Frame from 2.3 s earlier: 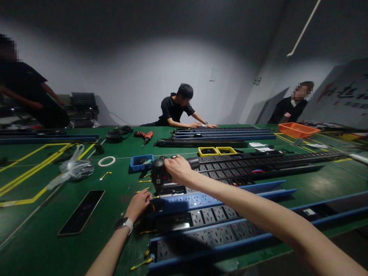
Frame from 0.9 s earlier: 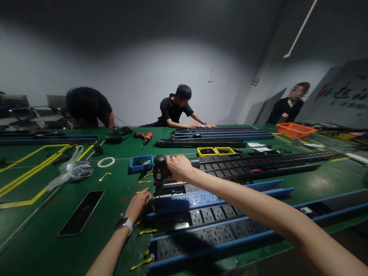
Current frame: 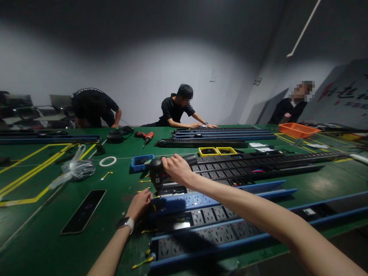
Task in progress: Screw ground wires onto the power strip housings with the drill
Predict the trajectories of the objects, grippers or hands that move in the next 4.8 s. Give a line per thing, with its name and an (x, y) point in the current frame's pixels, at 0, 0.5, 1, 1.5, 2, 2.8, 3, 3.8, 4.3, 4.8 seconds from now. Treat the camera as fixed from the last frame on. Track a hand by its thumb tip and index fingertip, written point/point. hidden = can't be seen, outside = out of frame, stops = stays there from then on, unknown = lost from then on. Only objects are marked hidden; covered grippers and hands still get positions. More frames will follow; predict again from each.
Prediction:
black cordless drill: (160, 169) (162, 167) (165, 167) (166, 167) (167, 165) (164, 169) (164, 170) (160, 169) (160, 170) (153, 174)
right hand: (169, 170)/(165, 162) (173, 171)/(167, 161) (175, 180)/(168, 167) (173, 178)/(170, 164) (174, 176)/(173, 164) (174, 171)/(162, 153) (173, 170)/(159, 158) (170, 167)/(153, 153) (168, 168)/(152, 156) (158, 173)/(141, 160)

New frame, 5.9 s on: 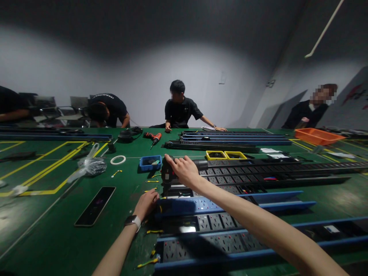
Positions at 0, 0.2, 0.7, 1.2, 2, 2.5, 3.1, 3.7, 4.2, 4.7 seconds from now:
right hand: (178, 170)/(166, 155) (181, 172)/(168, 156) (180, 171)/(168, 156) (179, 171)/(164, 157) (180, 175)/(168, 154) (175, 171)/(161, 158) (176, 168)/(165, 157) (177, 169)/(166, 157) (175, 180)/(167, 154) (178, 170)/(165, 154)

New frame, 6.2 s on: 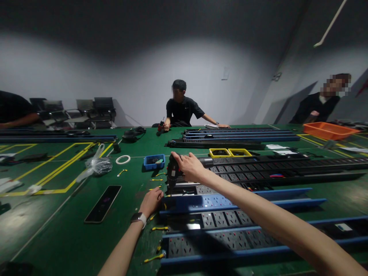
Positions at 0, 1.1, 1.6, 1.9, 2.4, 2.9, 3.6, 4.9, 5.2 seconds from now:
right hand: (182, 174)/(172, 151) (187, 170)/(175, 154) (184, 168)/(172, 154) (183, 169)/(170, 155) (176, 175)/(166, 153) (177, 165)/(164, 155) (180, 167)/(167, 155) (173, 179)/(166, 153) (168, 181)/(169, 153)

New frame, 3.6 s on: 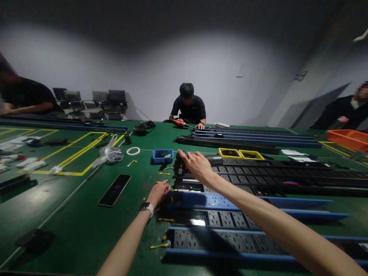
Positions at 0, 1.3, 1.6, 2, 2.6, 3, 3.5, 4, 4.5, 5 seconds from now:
right hand: (190, 164)/(178, 150) (183, 175)/(178, 149) (178, 176)/(180, 149) (188, 170)/(180, 149) (184, 161)/(173, 150) (182, 163)/(169, 154) (186, 162)/(174, 151) stops

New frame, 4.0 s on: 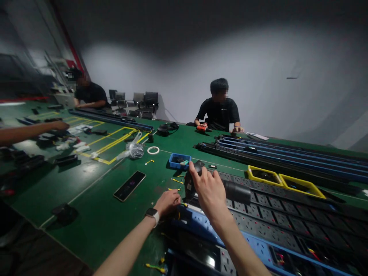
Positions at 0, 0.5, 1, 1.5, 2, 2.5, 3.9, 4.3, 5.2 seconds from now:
right hand: (201, 178)/(189, 162) (203, 177)/(191, 161) (203, 177)/(192, 161) (203, 177)/(192, 161) (203, 178)/(189, 162) (201, 179)/(188, 164) (195, 197)/(191, 165) (195, 191)/(188, 165) (199, 184)/(185, 164)

